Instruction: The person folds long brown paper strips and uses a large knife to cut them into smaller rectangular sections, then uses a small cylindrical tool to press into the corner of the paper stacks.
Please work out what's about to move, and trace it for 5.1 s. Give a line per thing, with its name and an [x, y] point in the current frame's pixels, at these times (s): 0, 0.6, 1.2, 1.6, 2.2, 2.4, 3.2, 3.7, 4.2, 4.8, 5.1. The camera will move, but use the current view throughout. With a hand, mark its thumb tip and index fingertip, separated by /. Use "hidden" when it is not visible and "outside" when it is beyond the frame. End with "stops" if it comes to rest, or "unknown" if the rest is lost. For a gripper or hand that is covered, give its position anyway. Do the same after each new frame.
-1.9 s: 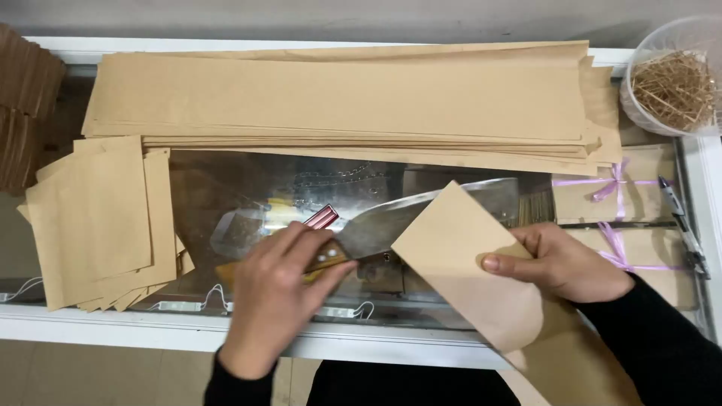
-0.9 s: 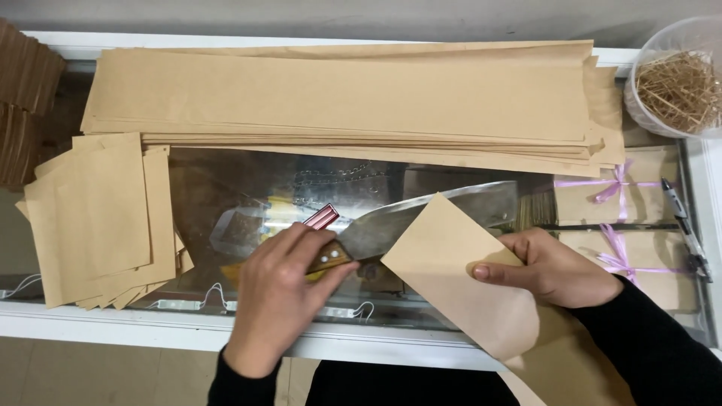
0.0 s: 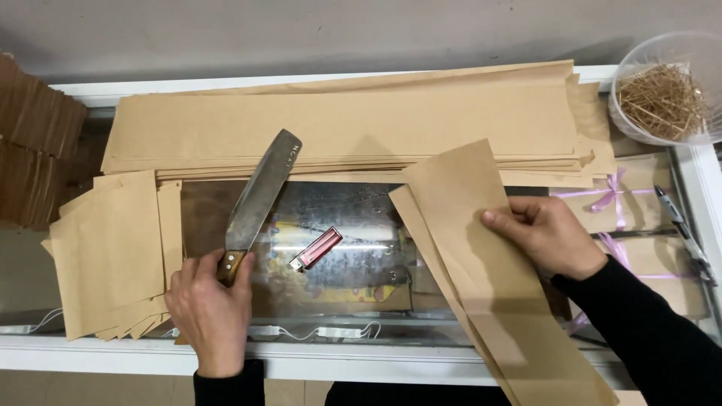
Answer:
brown paper strip: [485, 259] [427, 223] [325, 223] [416, 248] [431, 251] [430, 250] [431, 256] [431, 254] [430, 254] [431, 255] [438, 258]
brown paper strip: [457, 293] [509, 318] stops
left hand: [253, 259]/[222, 253] [406, 268]/[400, 225] [271, 235]/[278, 273] [330, 270]/[337, 223] [407, 288]/[437, 250] [428, 296]/[437, 255] [391, 269]/[390, 228] [389, 267]/[391, 227] [390, 267]/[391, 227] [391, 269]/[392, 227] [401, 274]/[398, 230]
right hand: [485, 218]/[479, 223] [458, 212]/[467, 241] [484, 273]/[490, 282] [487, 249]/[493, 278] [487, 251]/[491, 276] [484, 246]/[497, 274] [483, 252]/[498, 275] [484, 252]/[495, 274] [485, 251]/[494, 273] stops

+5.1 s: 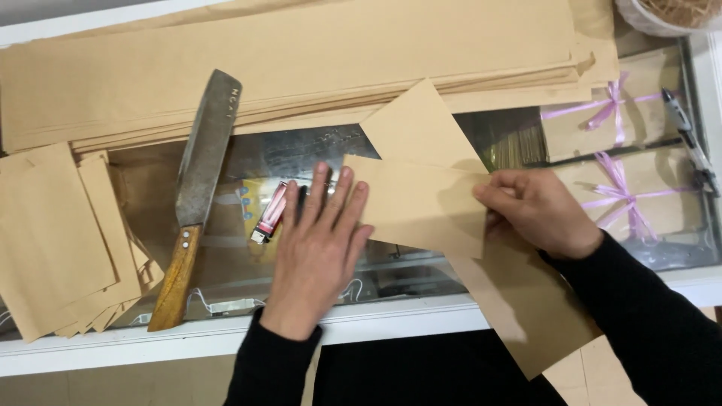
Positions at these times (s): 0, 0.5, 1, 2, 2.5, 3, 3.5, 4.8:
red lighter: [271, 213] [271, 213] [271, 213] [305, 201] [360, 187] [357, 170] [357, 154] [352, 220]
brown paper strip: [417, 206] [436, 204] [430, 193] [429, 196] [434, 192] [432, 196] stops
left hand: [376, 231]/[368, 181] [391, 236]/[379, 187] [395, 240]/[378, 187] [300, 217]/[299, 192] [356, 198]/[363, 184] [354, 179]/[359, 171] [354, 163]/[358, 160] [343, 233]/[350, 227]
right hand: [475, 188]/[486, 212] [494, 182]/[514, 212] [393, 206]/[379, 191] [372, 232]/[366, 195] stops

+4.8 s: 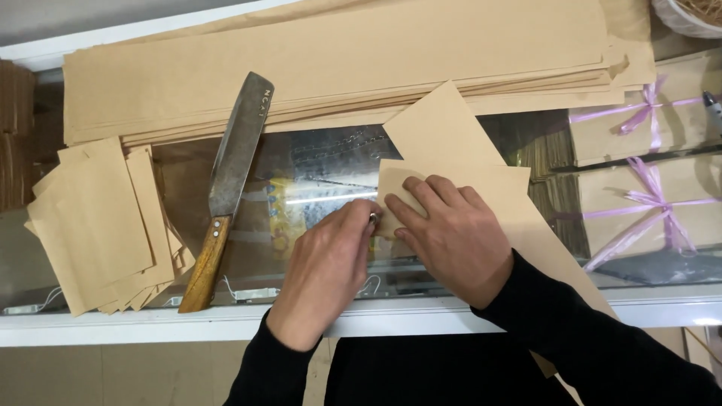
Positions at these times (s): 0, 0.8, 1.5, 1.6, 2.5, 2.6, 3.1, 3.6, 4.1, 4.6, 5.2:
large knife with wooden handle: [228, 191] [228, 191] [228, 191] [228, 191] [228, 191] [228, 191] [228, 191] [228, 191] [227, 199] [225, 193] [304, 220]
red lighter: [373, 217] [371, 219] [381, 170] [378, 194] [346, 228] [343, 236] stops
brown paper strip: [453, 198] [452, 198] [454, 198] [453, 198] [448, 203] [441, 205] [420, 238] [421, 249] [475, 201] [483, 199] [507, 185]
left hand: [364, 229]/[372, 223] [366, 230]/[373, 229] [375, 183]/[378, 181] [375, 209]/[379, 207] [346, 234]/[329, 209] [359, 228]/[336, 195] [375, 225]/[378, 223] [361, 233]/[370, 243] [238, 230]/[190, 210] [226, 240]/[189, 218] [279, 273]/[249, 246]
right hand: [396, 235]/[390, 196] [398, 233]/[389, 197] [399, 233]/[391, 194] [397, 236]/[394, 192] [463, 200]/[481, 172] [465, 193]/[475, 186] [431, 231]/[420, 181] [426, 241]/[418, 250] [484, 193]/[479, 215] [493, 182]/[482, 196] [517, 170]/[501, 180]

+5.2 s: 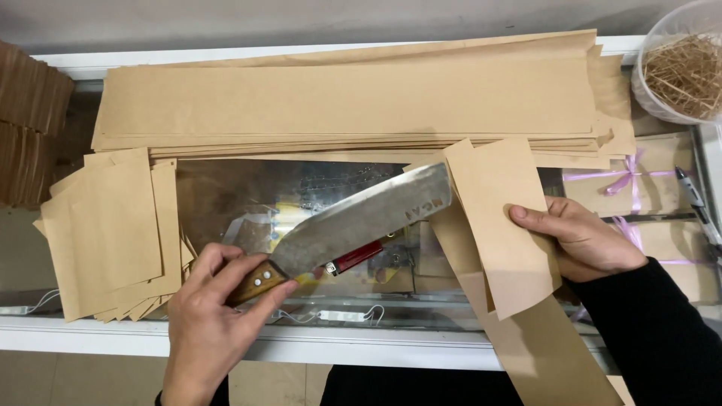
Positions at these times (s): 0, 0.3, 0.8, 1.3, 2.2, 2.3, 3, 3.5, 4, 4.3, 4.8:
large knife with wooden handle: [316, 240] [322, 242] [322, 243] [324, 241] [383, 223] [380, 227] [372, 233] [381, 234] [383, 240] [359, 239] [381, 238]
brown paper strip: [504, 226] [503, 226] [502, 225] [497, 226] [479, 237] [479, 237] [486, 242] [478, 252] [479, 255] [495, 253] [484, 260]
left hand: [293, 287]/[267, 259] [298, 289]/[273, 259] [298, 287]/[274, 260] [299, 285]/[276, 259] [363, 259]/[336, 233] [360, 262]/[332, 233] [352, 267]/[327, 239] [363, 267]/[336, 236] [364, 271]/[338, 241] [340, 276]/[312, 242] [364, 272]/[339, 239]
right hand: [514, 213]/[499, 220] [514, 212]/[499, 219] [513, 211]/[499, 219] [506, 214]/[492, 214] [485, 233]/[475, 238] [486, 233]/[487, 243] [496, 239]/[490, 246] [481, 244]/[524, 267] [478, 247]/[536, 267] [496, 245]/[506, 266] [482, 252]/[547, 265]

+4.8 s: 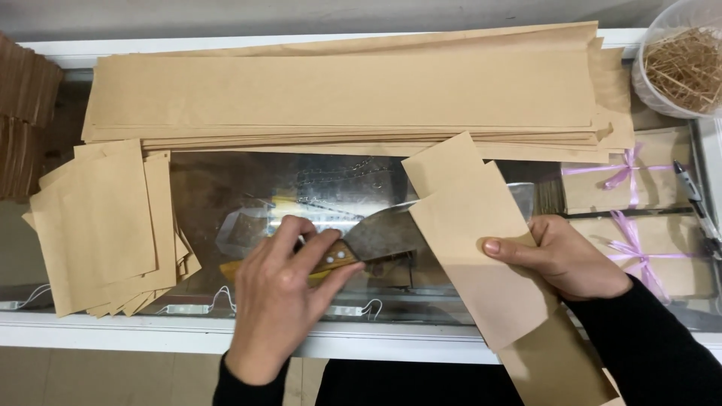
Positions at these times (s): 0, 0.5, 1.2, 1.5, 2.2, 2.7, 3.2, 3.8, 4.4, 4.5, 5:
large knife with wooden handle: [379, 232] [385, 233] [390, 231] [361, 235] [357, 233] [379, 231] [386, 231] [384, 235] [384, 235] [377, 230] [346, 208]
brown paper strip: [483, 255] [480, 256] [477, 261] [494, 256] [497, 259] [483, 268] [473, 272] [477, 276] stops
left hand: [362, 267]/[336, 233] [368, 265]/[342, 234] [372, 264]/[347, 231] [341, 269]/[315, 237] [337, 268]/[311, 236] [361, 265]/[335, 229] [373, 261]/[346, 233] [371, 266]/[345, 235] [371, 266]/[345, 236] [361, 263]/[337, 231] [336, 246]/[307, 217]
right hand: [481, 247]/[546, 260] [477, 249]/[551, 257] [476, 251]/[534, 267] [494, 247]/[532, 266] [498, 249]/[513, 270] [482, 256]/[532, 268] [471, 261]/[526, 270] [473, 262]/[529, 273] [473, 264]/[538, 266] [477, 264]/[510, 273] [479, 264]/[507, 274]

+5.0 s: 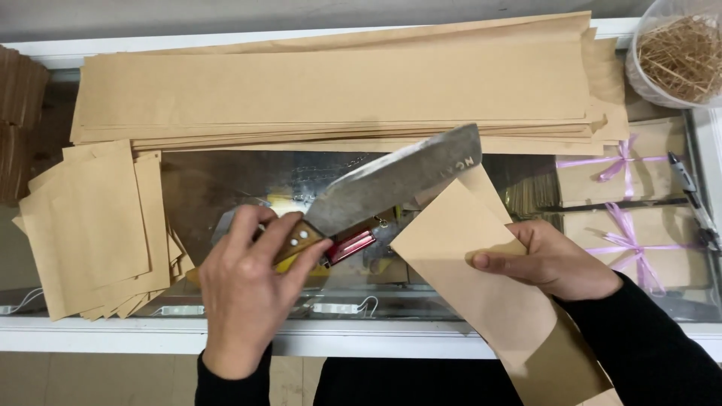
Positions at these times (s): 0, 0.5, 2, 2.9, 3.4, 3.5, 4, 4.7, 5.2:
large knife with wooden handle: [338, 206] [250, 211] stops
brown paper strip: [474, 271] [473, 226] [105, 242] stops
brown paper strip: [553, 367] [553, 367] [433, 210] [398, 255] [406, 184] [439, 196] [494, 217] [504, 218] [504, 213]
left hand: [328, 246]/[298, 216] [255, 250]/[225, 241] [38, 254]/outside [371, 219]/[389, 214] [307, 188]/[320, 188] [340, 198]/[351, 209] [445, 266]/[500, 238] [459, 261]/[465, 218] [429, 245]/[434, 198]
right hand: [473, 260]/[501, 269] [484, 218]/[461, 225] [453, 229]/[498, 170] [436, 220]/[449, 235] [526, 247]/[532, 271] [528, 241]/[550, 271] [532, 241]/[515, 255] [521, 243]/[527, 263] [524, 244]/[537, 265]

